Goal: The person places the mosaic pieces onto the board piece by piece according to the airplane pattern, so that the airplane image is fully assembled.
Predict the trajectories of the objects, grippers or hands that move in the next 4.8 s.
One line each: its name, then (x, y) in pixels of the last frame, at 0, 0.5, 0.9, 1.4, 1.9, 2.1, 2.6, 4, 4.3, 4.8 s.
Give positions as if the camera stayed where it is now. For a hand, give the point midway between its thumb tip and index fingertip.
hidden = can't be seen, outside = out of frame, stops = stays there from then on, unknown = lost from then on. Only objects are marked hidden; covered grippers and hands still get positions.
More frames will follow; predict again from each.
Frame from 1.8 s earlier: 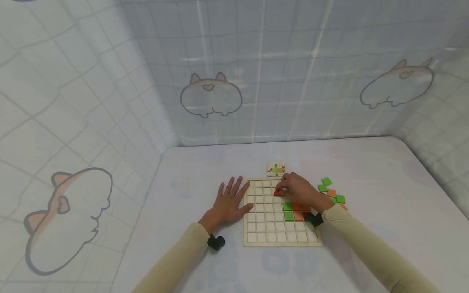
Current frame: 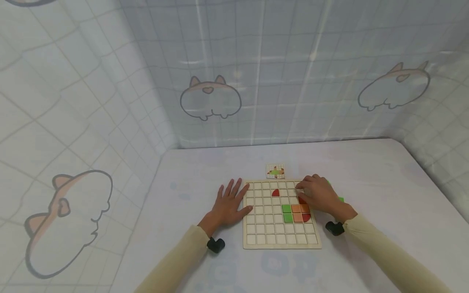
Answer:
orange square tile: hidden hidden (330, 193) (331, 193) (310, 193) (294, 196) (279, 201) stops
right hand: (292, 193) (315, 190) (323, 195) (326, 197) (303, 196) (286, 200) (272, 206) stops

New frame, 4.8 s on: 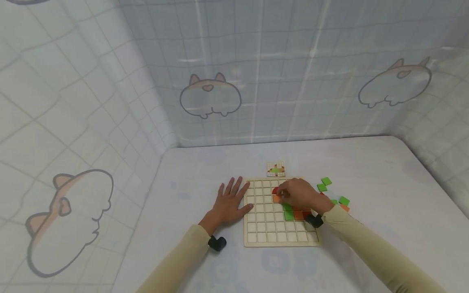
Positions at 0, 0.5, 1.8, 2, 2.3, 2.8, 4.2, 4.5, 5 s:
green square tile: (322, 187) hidden (321, 187) (320, 187) (313, 186) (284, 203) (278, 206) stops
right hand: (273, 202) (290, 199) (315, 192) (315, 191) (308, 190) (280, 205) (286, 222) (296, 224) (312, 228)

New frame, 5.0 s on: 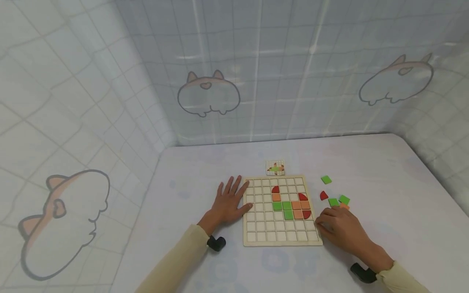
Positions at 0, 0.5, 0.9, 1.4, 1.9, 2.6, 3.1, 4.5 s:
green square tile: (333, 202) (333, 202) (333, 202) (333, 202) (331, 202) (307, 209) (283, 213) (279, 215)
right hand: (312, 227) (327, 227) (331, 231) (332, 213) (329, 209) (303, 214) (277, 218) (286, 220)

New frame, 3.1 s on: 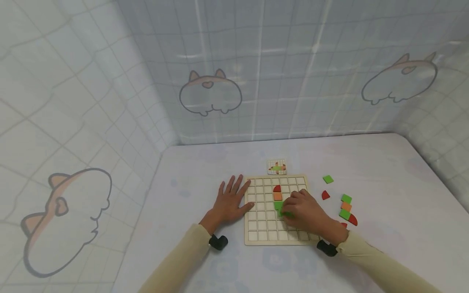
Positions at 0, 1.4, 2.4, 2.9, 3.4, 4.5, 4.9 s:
orange square tile: (346, 207) (346, 207) (345, 206) (341, 200) (333, 201) (283, 224) (281, 225)
right hand: (278, 217) (288, 220) (341, 213) (336, 206) (331, 205) (279, 228) (274, 230)

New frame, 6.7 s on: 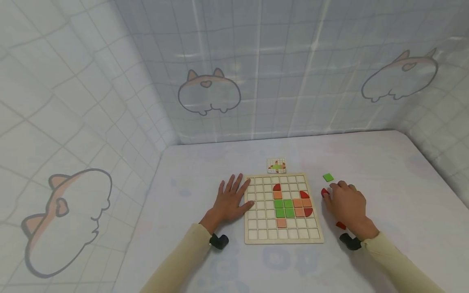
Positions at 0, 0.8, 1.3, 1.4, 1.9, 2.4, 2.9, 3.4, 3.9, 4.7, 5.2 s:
red quarter-circle tile: (325, 192) (313, 195) (285, 226) (283, 229) stops
green square tile: (344, 212) (344, 212) (344, 212) (344, 212) (344, 212) (344, 212) (344, 212) (344, 212) (343, 212) (308, 204) (272, 205)
right hand: (325, 195) (308, 200) (280, 228) (278, 231) (276, 237) (275, 237) (283, 234) (312, 224) (341, 220) (305, 211) (269, 208)

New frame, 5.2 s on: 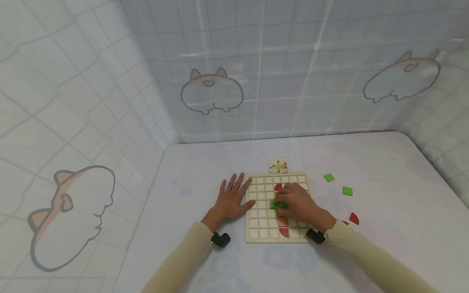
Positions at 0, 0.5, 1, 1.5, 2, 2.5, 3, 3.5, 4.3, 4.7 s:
red quarter-circle tile: (345, 222) (345, 222) (345, 222) (345, 222) (345, 222) (342, 223) (325, 211) (277, 199) (262, 204) (262, 205)
right hand: (271, 207) (265, 207) (270, 205) (303, 204) (334, 214) (337, 227) (317, 216) (272, 203) (254, 207) (257, 207)

